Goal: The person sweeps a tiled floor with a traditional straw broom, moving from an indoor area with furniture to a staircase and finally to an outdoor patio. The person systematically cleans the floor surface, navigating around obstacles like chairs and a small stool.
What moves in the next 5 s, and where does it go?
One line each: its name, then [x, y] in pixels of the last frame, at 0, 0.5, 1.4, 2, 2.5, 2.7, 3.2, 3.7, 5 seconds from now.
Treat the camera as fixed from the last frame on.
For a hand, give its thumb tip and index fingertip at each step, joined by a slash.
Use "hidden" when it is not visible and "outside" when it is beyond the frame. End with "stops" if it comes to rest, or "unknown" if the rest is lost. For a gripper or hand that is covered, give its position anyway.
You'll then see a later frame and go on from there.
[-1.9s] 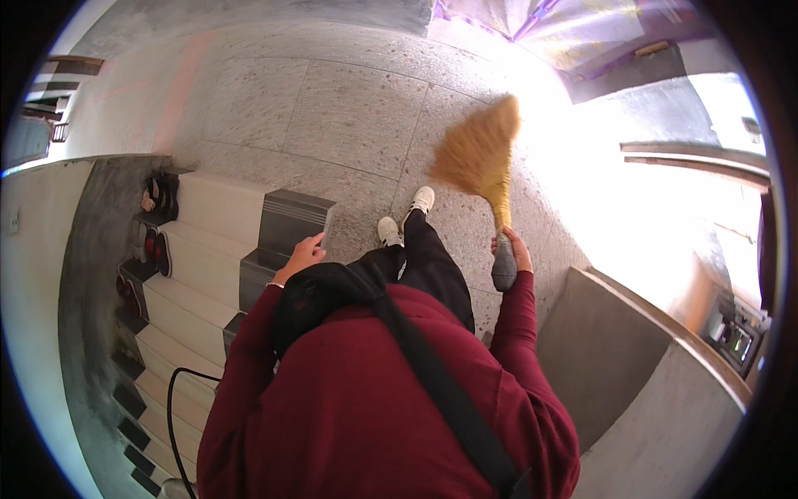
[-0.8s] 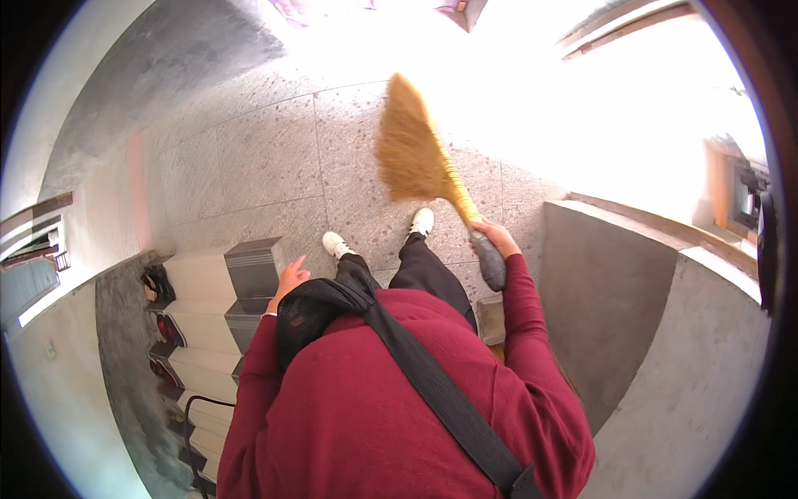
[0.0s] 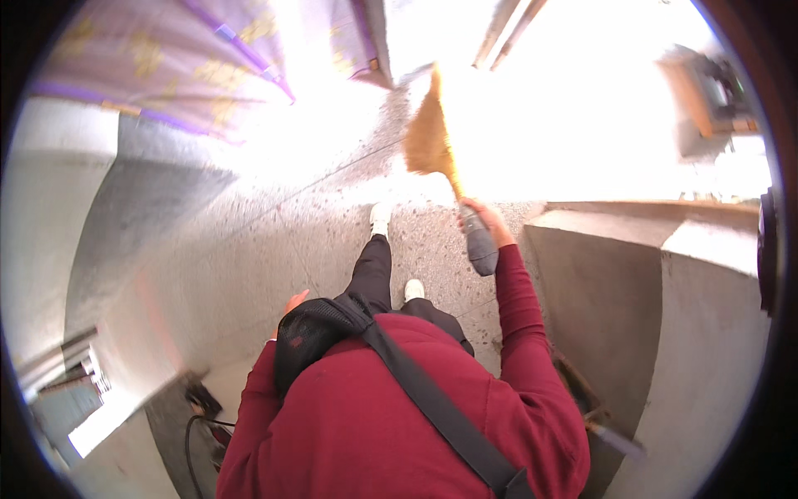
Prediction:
straw broom with gold and grey handle: [448, 171] [468, 148] [562, 109] [509, 153] [338, 309] [302, 338] [346, 337] [337, 347] [328, 362]
left hand: [309, 307]/[306, 290] [294, 212]/[295, 197] [339, 139]/[344, 127] [383, 70]/[397, 68] [406, 90]/[420, 95] [402, 100]/[417, 108] [414, 119]/[430, 128] unknown
right hand: [465, 196]/[463, 202] [470, 173]/[468, 175] [546, 140]/[547, 145] [445, 191]/[465, 204] [300, 248]/[299, 267] [303, 283]/[301, 280] [307, 306]/[314, 314] [321, 316]/[324, 323] [301, 323]/[302, 331]

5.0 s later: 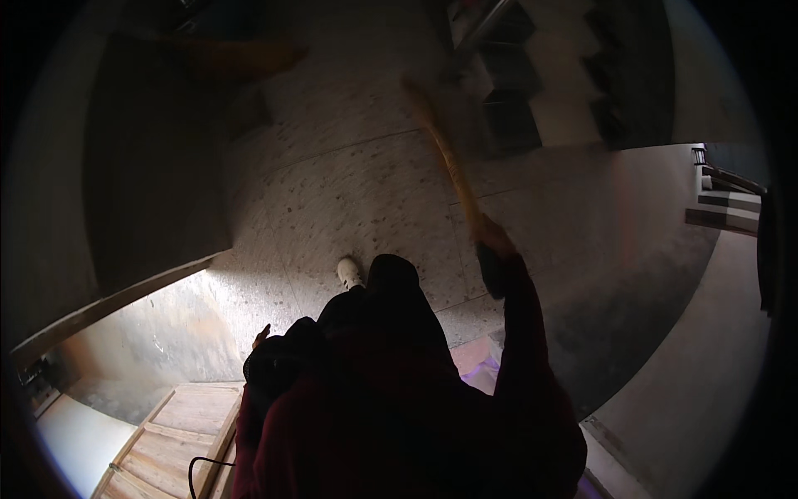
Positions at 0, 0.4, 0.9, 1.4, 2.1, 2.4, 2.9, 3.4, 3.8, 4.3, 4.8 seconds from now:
straw broom with gold and grey handle: [455, 175] [475, 170] [471, 159] [444, 46] [380, 133] [327, 176] [300, 227] [337, 202] [362, 219] [255, 378] [210, 365]
left hand: [277, 338]/[269, 322] [289, 291]/[283, 274] [324, 237]/[319, 221] [334, 271]/[322, 257] [371, 309]/[357, 297] [369, 321]/[354, 312] [410, 366]/[396, 365] [400, 366]/[388, 366] [414, 380]/[402, 380] [395, 413]/[384, 414] [368, 417]/[357, 419]
right hand: [470, 234]/[473, 217] [473, 229]/[482, 207] [482, 220]/[489, 195] [461, 84]/[461, 72] [440, 170]/[424, 145] [417, 180]/[391, 158] [344, 239]/[320, 216] [405, 215]/[391, 187] [364, 257]/[370, 260] [268, 398]/[271, 398] [243, 373]/[242, 366]

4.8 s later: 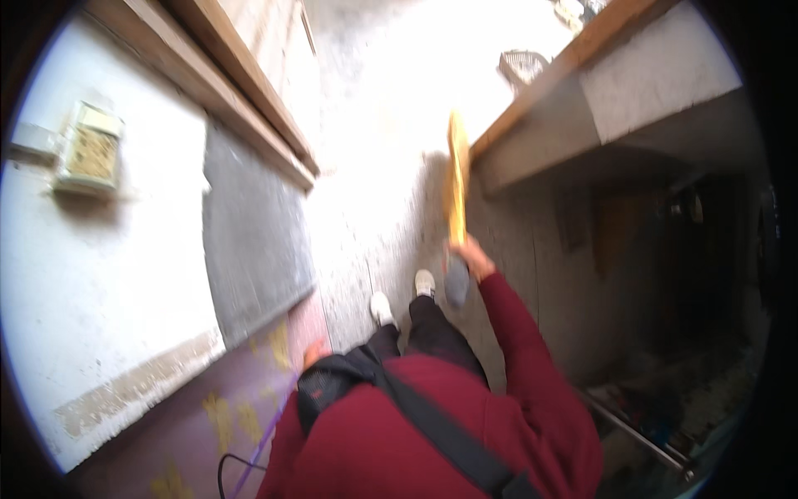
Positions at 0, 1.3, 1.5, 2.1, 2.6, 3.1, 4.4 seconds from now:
straw broom with gold and grey handle: [458, 200] [424, 105] [422, 81] [464, 98] [486, 106] [489, 111] [448, 114]
left hand: [328, 352]/[319, 336] [323, 181]/[320, 170] [320, 169]/[318, 158] [334, 162]/[330, 153] [341, 164]/[336, 154] [345, 152]/[340, 142] [307, 167]/[306, 157]
right hand: [447, 244]/[449, 242] [438, 116]/[430, 122] [442, 112]/[428, 118] [455, 134]/[454, 140] [470, 135]/[469, 144] [469, 139]/[470, 146] [428, 139]/[434, 138]

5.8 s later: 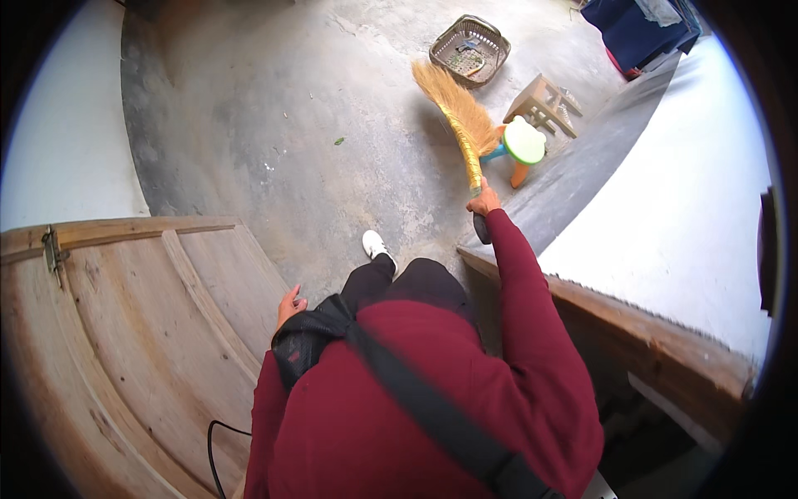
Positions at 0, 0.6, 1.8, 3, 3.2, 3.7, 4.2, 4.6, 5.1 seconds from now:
straw broom with gold and grey handle: [466, 146] [438, 129] [442, 86] [430, 81] [408, 76] [369, 76] [348, 50] [399, 9] outside
left hand: [304, 302]/[298, 287] [291, 266]/[287, 251] [304, 220]/[298, 209] [293, 154]/[294, 143] [290, 161]/[289, 151] [273, 178]/[271, 169] [289, 150]/[288, 142] [317, 103]/[315, 96] outside/[388, 6]
right hand: [470, 208]/[482, 180] [454, 204]/[461, 184] [446, 130]/[455, 119] [432, 114]/[438, 117] [437, 122]/[443, 110] [358, 108]/[372, 103] [382, 91]/[385, 73] [425, 53]/[424, 40] outside

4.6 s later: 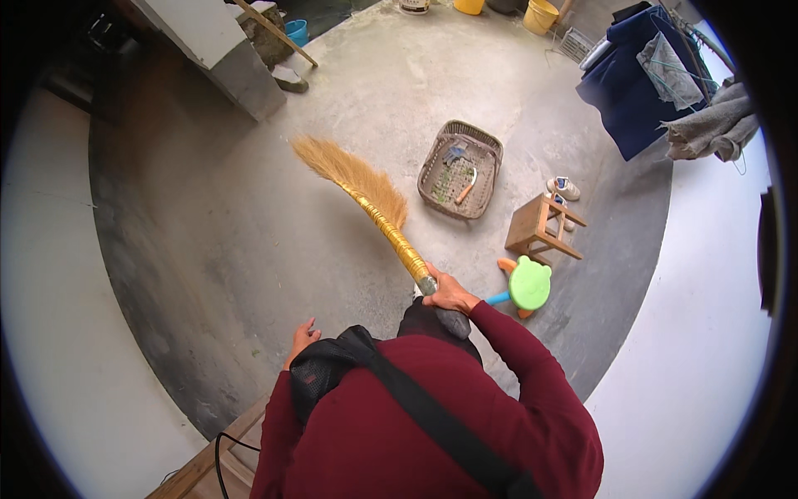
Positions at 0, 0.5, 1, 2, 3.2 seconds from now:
straw broom with gold and grey handle: [380, 222] [365, 141] [325, 98] [371, 74] [454, 78]
woven basket with garden tools: [460, 171] [460, 171] [460, 171] [462, 161] [480, 178]
left hand: [318, 333]/[312, 319] [362, 189]/[363, 192] [337, 101]/[342, 110] [365, 69]/[365, 79] [454, 81]/[450, 91]
right hand: [425, 300]/[419, 266] [415, 216]/[407, 185] [399, 120]/[396, 124] [466, 153]/[467, 150] [463, 144]/[451, 152]

